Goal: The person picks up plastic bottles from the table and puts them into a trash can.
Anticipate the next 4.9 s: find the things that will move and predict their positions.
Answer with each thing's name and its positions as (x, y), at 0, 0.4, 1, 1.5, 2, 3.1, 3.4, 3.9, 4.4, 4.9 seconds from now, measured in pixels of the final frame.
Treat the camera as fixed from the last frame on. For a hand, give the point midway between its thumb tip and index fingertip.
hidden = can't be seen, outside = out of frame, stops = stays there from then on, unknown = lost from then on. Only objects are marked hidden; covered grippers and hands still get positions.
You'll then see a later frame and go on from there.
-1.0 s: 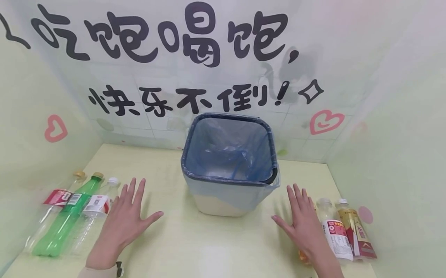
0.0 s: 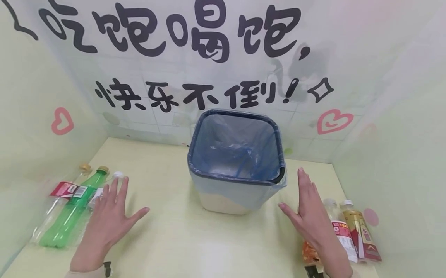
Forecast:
clear water bottle with white cap and red-white label: (95, 205) (95, 205) (95, 205) (95, 205) (106, 202) (118, 183) (120, 179) (140, 152) (159, 141) (193, 130)
left hand: (131, 193) (119, 195) (108, 198) (107, 194) (107, 196) (119, 176) (122, 169) (143, 144) (160, 134) (198, 122)
right hand: (282, 186) (280, 181) (278, 174) (269, 162) (266, 159) stops

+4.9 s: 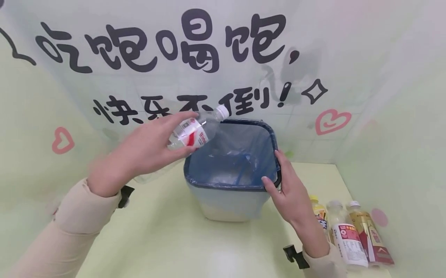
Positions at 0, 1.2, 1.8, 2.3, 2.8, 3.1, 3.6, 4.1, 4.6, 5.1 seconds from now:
clear water bottle with white cap and red-white label: (180, 141) (231, 140) (235, 147) (239, 151) (232, 180) stops
left hand: (189, 132) (238, 132) (242, 141) (245, 146) (256, 150) unknown

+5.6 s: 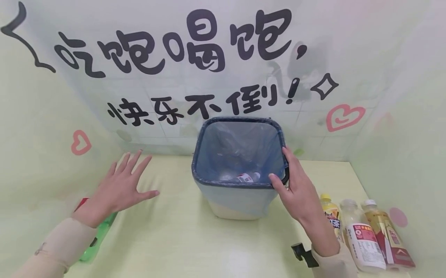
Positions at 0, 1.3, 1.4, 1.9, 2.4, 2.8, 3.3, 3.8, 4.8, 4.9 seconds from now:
green soda bottle with yellow cap: (105, 226) (105, 226) (105, 226) (100, 212) (116, 212) (123, 210) (126, 166) (136, 155) (174, 134) (177, 133)
left hand: (148, 174) (118, 200) (117, 203) (114, 208) (127, 208) (127, 203) (130, 159) (139, 148) (170, 128) (173, 128)

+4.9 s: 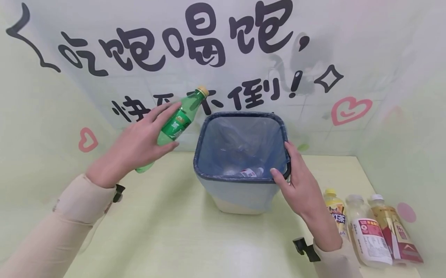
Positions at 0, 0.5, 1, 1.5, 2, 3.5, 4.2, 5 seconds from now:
green soda bottle with yellow cap: (172, 129) (188, 127) (205, 128) (218, 129) (229, 134) (243, 170) stops
left hand: (173, 125) (192, 123) (206, 125) (222, 126) (234, 131) (250, 133) (239, 127) unknown

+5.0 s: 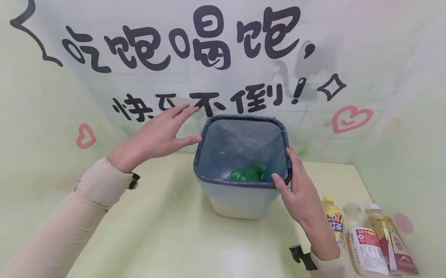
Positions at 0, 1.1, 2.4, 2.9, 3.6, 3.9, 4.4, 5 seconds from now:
clear cola bottle with red label and yellow cap: (95, 203) (95, 203) (95, 203) (88, 206) (91, 206) (99, 206) (103, 205) (106, 195)

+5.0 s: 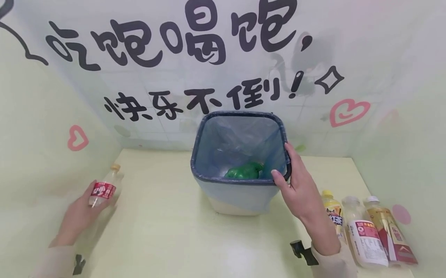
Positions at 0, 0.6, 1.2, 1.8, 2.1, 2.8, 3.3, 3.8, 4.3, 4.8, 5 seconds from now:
clear cola bottle with red label and yellow cap: (99, 199) (105, 186) (123, 155) (153, 135) (177, 120) (201, 104) (230, 105) (250, 110) (253, 111) (264, 116) (269, 128)
left hand: (98, 190) (104, 176) (122, 145) (153, 123) (178, 109) (198, 90) (227, 91) (246, 97) (247, 98) (260, 105) (263, 117)

